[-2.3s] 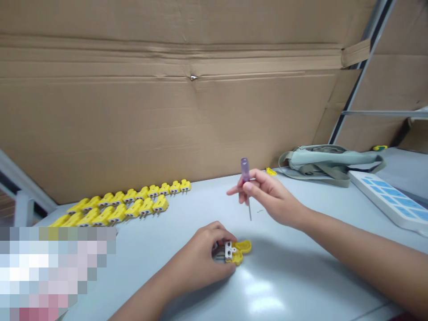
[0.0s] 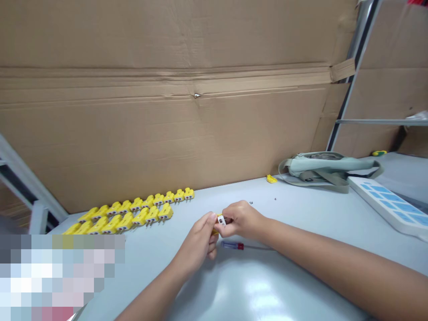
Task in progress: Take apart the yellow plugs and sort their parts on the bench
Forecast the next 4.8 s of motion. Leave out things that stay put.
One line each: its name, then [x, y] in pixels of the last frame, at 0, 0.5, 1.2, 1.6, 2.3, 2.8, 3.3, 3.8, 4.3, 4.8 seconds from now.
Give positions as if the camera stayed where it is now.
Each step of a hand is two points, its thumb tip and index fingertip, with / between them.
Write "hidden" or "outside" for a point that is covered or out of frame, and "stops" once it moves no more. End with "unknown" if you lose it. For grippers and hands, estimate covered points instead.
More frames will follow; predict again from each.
white pin holder: [221, 220] [225, 209] [229, 225] [227, 222] [229, 220] [229, 224] [232, 221] [233, 221] [231, 219] [230, 218]
white plug faceplate: [223, 221] [227, 209] [226, 224] [225, 219] [225, 218] [226, 221] [230, 220] [230, 219] [228, 218] [226, 217]
left hand: [220, 213]/[216, 230] [212, 214]/[213, 228] [232, 235]/[227, 219] [228, 227]/[226, 222] [224, 218]/[221, 214] [236, 227]/[229, 222] [236, 229]/[231, 215] [236, 226]/[230, 217] [233, 223]/[225, 213] [233, 219]/[232, 216]
right hand: [218, 225]/[236, 226] [221, 215]/[238, 218] [228, 236]/[226, 226] [230, 235]/[224, 221] [235, 230]/[221, 215] [237, 235]/[236, 231] [238, 231]/[225, 219] [235, 226]/[223, 219] [234, 224]/[221, 217] [234, 225]/[223, 215]

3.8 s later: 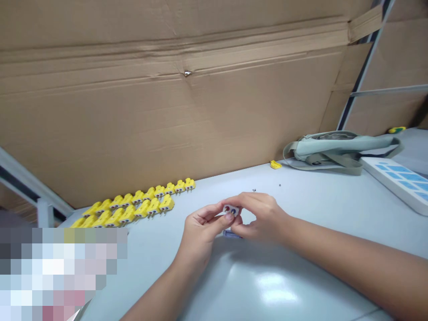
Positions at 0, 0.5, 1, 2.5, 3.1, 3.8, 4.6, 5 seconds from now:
white pin holder: [231, 211] [230, 209] [229, 208] [235, 209] [234, 200] [225, 209] stops
white plug faceplate: [228, 210] [226, 208] [224, 208] [229, 222] [216, 210] [208, 221] [210, 222] [213, 224]
left hand: [235, 216]/[229, 207] [232, 214]/[223, 203] [232, 209]/[232, 206] [231, 218]/[235, 218] [223, 212]/[214, 211] [208, 227]/[208, 207] [227, 215]/[224, 209] [230, 227]/[221, 207]
right hand: [235, 217]/[222, 209] [233, 215]/[219, 208] [234, 215]/[221, 205] [236, 217]/[227, 211] [236, 204]/[232, 200] [223, 212]/[226, 207] [227, 211]/[224, 212] [228, 209]/[228, 209]

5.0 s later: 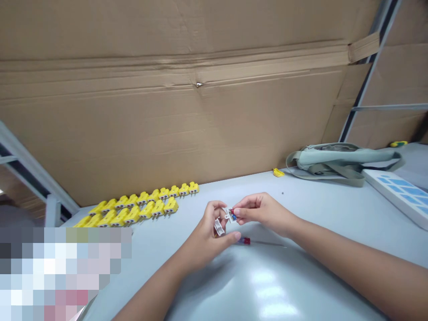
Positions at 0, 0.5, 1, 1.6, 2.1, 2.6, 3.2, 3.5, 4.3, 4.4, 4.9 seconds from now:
white pin holder: [229, 214] [238, 227] [241, 224] stops
white plug faceplate: [219, 227] [221, 221] [246, 210] [290, 201] stops
metal pin with red terminal: [232, 211] [240, 221] stops
metal pin with blue terminal: [234, 218] [242, 226] stops
small screw: [282, 193] [282, 193] [282, 193] [282, 193] [282, 193] [282, 193] [282, 193] [282, 193] [274, 191] stops
left hand: [236, 231]/[227, 211] [221, 228]/[214, 217] [230, 231]/[228, 215] [228, 220]/[233, 222] [223, 223]/[232, 222] [225, 222]/[233, 221] [225, 221]/[232, 219] [234, 217]/[235, 212] [253, 229]/[247, 223] [251, 227]/[246, 222] [251, 211]/[247, 207]
right hand: [235, 213]/[234, 214] [244, 220]/[240, 217] [248, 230]/[236, 220] [297, 208]/[286, 199] [296, 209]/[284, 202] [301, 209]/[288, 201] [297, 207]/[287, 195] [290, 192]/[285, 189] [277, 192]/[274, 193] [277, 192]/[274, 193] [277, 191]/[270, 192]

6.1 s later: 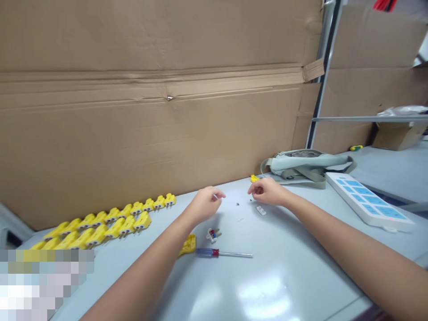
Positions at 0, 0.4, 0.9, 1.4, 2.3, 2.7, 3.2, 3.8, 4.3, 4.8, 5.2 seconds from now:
white pin holder: [211, 236] [211, 236] [206, 237] [204, 220] [207, 226] [208, 227] [205, 228] [206, 227] [208, 226] [209, 230] [207, 226]
metal pin with red terminal: [213, 231] [213, 231] [210, 233] [208, 217] [211, 222] [212, 225] [208, 227] [212, 226] [212, 223] [212, 227] [212, 222]
left hand: [219, 201]/[225, 200] [200, 234]/[205, 232] [214, 243]/[211, 241] [208, 224]/[209, 215] [214, 228]/[213, 225] [212, 235]/[208, 235] [212, 234]/[208, 226] [212, 233]/[207, 227] [213, 228]/[210, 223] [212, 230]/[212, 226] [210, 227]/[210, 222]
right hand: [256, 197]/[249, 197] [244, 206]/[234, 208] [220, 235]/[213, 237] [210, 218]/[214, 224] [216, 226]/[221, 233] [214, 229]/[224, 235] [211, 229]/[219, 236] [215, 229]/[219, 235] [215, 227]/[213, 231] [214, 230]/[206, 231] [216, 222]/[211, 222]

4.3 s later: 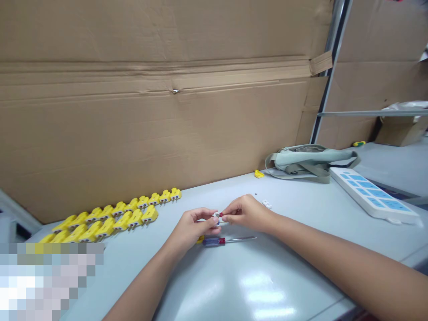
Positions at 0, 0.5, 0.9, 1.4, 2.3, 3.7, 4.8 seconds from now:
white pin holder: [217, 218] [218, 221] [217, 218] [210, 213] stops
metal pin with red terminal: [221, 215] [221, 218] [221, 213] [270, 188] stops
metal pin with blue terminal: [221, 224] [221, 224] [220, 222] [214, 216] stops
left hand: [222, 219]/[218, 215] [221, 221]/[220, 217] [219, 219]/[218, 214] [210, 215]/[210, 210] stops
right hand: [224, 219]/[221, 222] [223, 221]/[215, 222] [225, 214]/[219, 214] [276, 190]/[270, 191] [275, 185]/[268, 183] [275, 188]/[269, 187] [275, 190]/[271, 190]

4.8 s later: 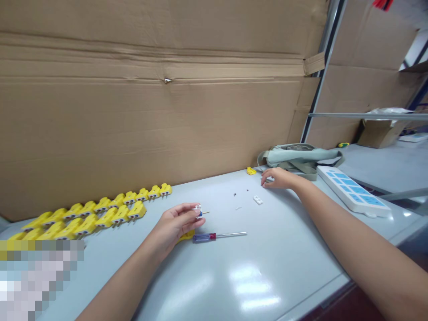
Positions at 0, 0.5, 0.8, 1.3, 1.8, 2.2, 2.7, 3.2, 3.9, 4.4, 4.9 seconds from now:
white pin holder: [199, 210] [198, 210] [198, 209] [197, 209] [199, 211] [209, 218] [202, 215] [206, 213] [216, 226] [240, 203] [268, 214]
metal pin with blue terminal: [203, 213] [203, 213] [202, 214] [202, 213] [204, 215] [208, 214] [215, 212] [251, 221] stops
left hand: [202, 212]/[199, 206] [201, 211]/[200, 206] [201, 212]/[199, 207] [200, 212]/[198, 207] [203, 213]/[201, 208] [215, 215]/[210, 216] [208, 208]/[202, 213] [212, 221]/[210, 207] [220, 236]/[221, 220] [224, 229]/[222, 206] [202, 232]/[208, 227]
right hand: [266, 186]/[262, 187] [264, 187]/[260, 190] [270, 186]/[268, 186] [261, 187]/[258, 188] [243, 222]/[235, 219] [213, 223]/[220, 232] [217, 213]/[223, 221] [257, 222]/[252, 226] [222, 235]/[209, 226] [247, 209]/[238, 205] [277, 219]/[264, 215]

